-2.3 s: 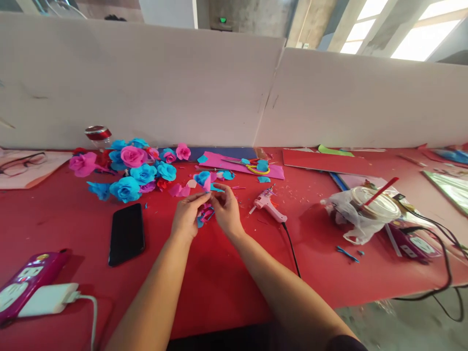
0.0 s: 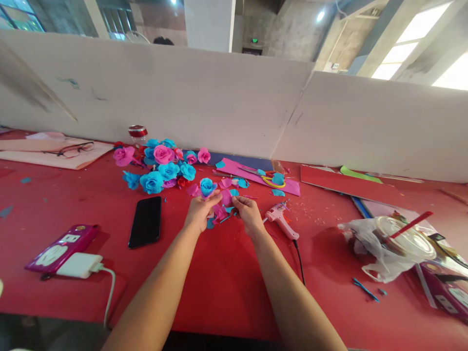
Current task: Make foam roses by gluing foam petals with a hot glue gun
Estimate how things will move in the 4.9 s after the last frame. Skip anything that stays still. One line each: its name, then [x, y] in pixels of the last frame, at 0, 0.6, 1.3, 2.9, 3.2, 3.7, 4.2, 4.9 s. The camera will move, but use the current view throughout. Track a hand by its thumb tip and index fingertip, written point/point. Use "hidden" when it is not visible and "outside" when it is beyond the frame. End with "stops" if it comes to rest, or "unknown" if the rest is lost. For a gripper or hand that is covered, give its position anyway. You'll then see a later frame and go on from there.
blue and pink foam rose: [208, 187] [203, 190] [197, 187] [195, 256] [204, 255] [210, 232] [223, 224] [244, 222]
pink hot glue gun: [279, 218] [279, 218] [279, 218] [279, 218] [279, 218] [279, 218] [285, 223] [272, 275]
pink foam petal: [226, 198] [227, 198] [231, 195] [236, 291] [231, 282] [235, 260] [241, 252] [240, 250]
left hand: [222, 196]/[220, 193] [221, 196]/[219, 194] [222, 194]/[220, 196] [235, 276]/[231, 271] [235, 269]/[235, 270] [238, 251]/[236, 247] [242, 245]/[239, 240] [243, 242]/[240, 238]
right hand: [231, 196]/[229, 203] [233, 195]/[233, 200] [237, 192]/[239, 194] [216, 159]/[218, 152] [216, 162]/[218, 156] [294, 226]/[295, 214] [290, 231]/[288, 222] [277, 279]/[274, 278]

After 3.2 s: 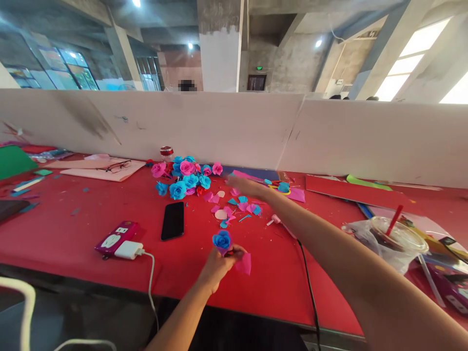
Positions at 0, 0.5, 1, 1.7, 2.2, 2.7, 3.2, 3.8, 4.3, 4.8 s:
blue and pink foam rose: [222, 242] [226, 226] [236, 221] [254, 221] [254, 221] [256, 226] stops
pink hot glue gun: [276, 219] [276, 219] [289, 220] [276, 255] [276, 254] [278, 254] [280, 251] [283, 251] [285, 247] [278, 254]
pink foam petal: [244, 263] [247, 249] [252, 245] stops
left hand: [247, 253]/[247, 255] [249, 240]/[247, 239] [252, 238]/[250, 235] [253, 239]/[250, 235] [253, 238]/[251, 235] [250, 247]/[247, 240] stops
right hand: [230, 171]/[231, 167] [297, 223]/[298, 214] [295, 229]/[293, 222] [281, 261]/[280, 266] [282, 261]/[285, 268] [283, 260]/[289, 270] [285, 258]/[287, 265] [287, 256]/[293, 265] [288, 253]/[295, 262] [281, 262]/[288, 270]

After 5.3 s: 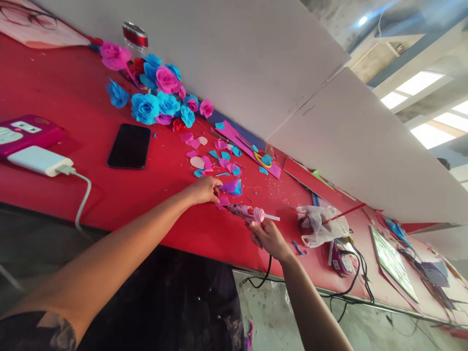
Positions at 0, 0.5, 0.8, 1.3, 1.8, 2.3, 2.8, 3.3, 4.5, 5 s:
blue and pink foam rose: [233, 186] [233, 187] [228, 178] [222, 170] [229, 137] [231, 141] [227, 149] [228, 146] [240, 152] [232, 152]
pink hot glue gun: [251, 214] [255, 212] [266, 198] [271, 203] stops
pink foam petal: [224, 200] [223, 203] [223, 200] [226, 182] [236, 170] [248, 156] [248, 157] [250, 157] [248, 157] [240, 159]
left hand: [218, 203]/[215, 194] [219, 202]/[218, 195] [221, 199]/[222, 190] [224, 190]/[224, 181] [228, 151]/[219, 153] [233, 158]/[228, 158] [234, 164]/[230, 164] [231, 162]/[230, 160] unknown
right hand: [249, 221]/[250, 229] [254, 217]/[254, 227] [266, 207]/[268, 206] [225, 188]/[224, 183] unknown

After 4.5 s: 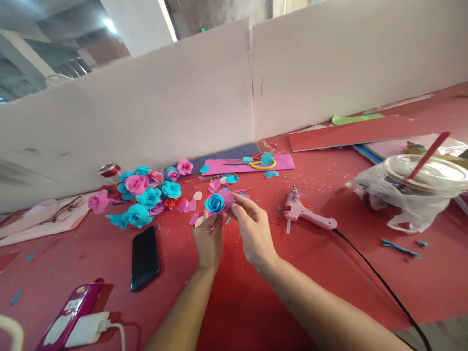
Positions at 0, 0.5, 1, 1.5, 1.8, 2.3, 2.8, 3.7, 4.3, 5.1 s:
blue and pink foam rose: [214, 204] [213, 202] [213, 202] [213, 204] [203, 201] [209, 203] [216, 210] [211, 200] [215, 202] [206, 210]
pink foam petal: [227, 200] [226, 202] [226, 205] [225, 205] [216, 204] [218, 204] hidden hidden hidden hidden
right hand: [232, 203]/[227, 195] [229, 213]/[236, 191] [221, 214]/[233, 192] [215, 219]/[230, 189] [224, 213]/[233, 192] [216, 216]/[218, 204] [214, 220]/[212, 208] [219, 209]/[218, 203] [216, 212]/[213, 208] [212, 220]/[207, 214]

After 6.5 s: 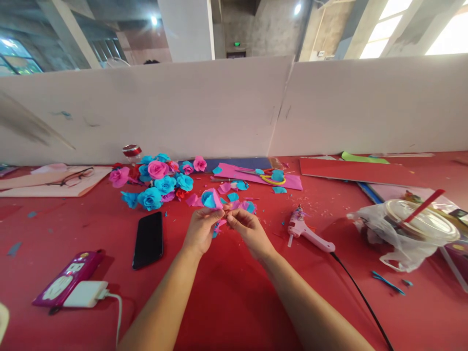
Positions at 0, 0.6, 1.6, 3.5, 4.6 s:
blue and pink foam rose: [211, 200] [195, 189] [184, 185] [170, 199] [177, 197]
pink foam petal: hidden [235, 206] [230, 199] [205, 202] [212, 191]
left hand: [226, 211]/[226, 208] [210, 200]/[206, 200] [197, 197]/[196, 193] [205, 203]/[201, 201] [205, 197]/[204, 194]
right hand: [228, 216]/[227, 220] [241, 209]/[243, 210] [237, 198]/[236, 202] [237, 207]/[236, 199] [219, 189]/[218, 193]

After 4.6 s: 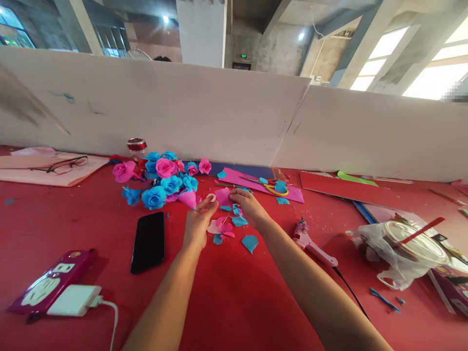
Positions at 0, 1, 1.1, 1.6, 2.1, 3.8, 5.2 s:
blue and pink foam rose: [187, 199] [227, 243] [230, 247] [229, 234] [232, 231] [239, 237] [239, 237]
pink hot glue gun: [311, 244] [311, 244] [311, 244] [304, 237] [290, 281] [276, 269] [280, 277]
pink foam petal: [222, 196] [276, 263] [268, 262] [241, 267] stops
left hand: [218, 201]/[214, 198] [264, 265]/[253, 257] [270, 270]/[258, 262] [245, 270]/[238, 265] [238, 264]/[232, 254] [235, 267]/[230, 256] [234, 268]/[231, 257]
right hand: [230, 195]/[228, 199] [284, 259]/[278, 263] [280, 262]/[272, 265] [315, 254]/[311, 240] [294, 296]/[283, 289] [276, 279]/[296, 293] [279, 291]/[271, 280]

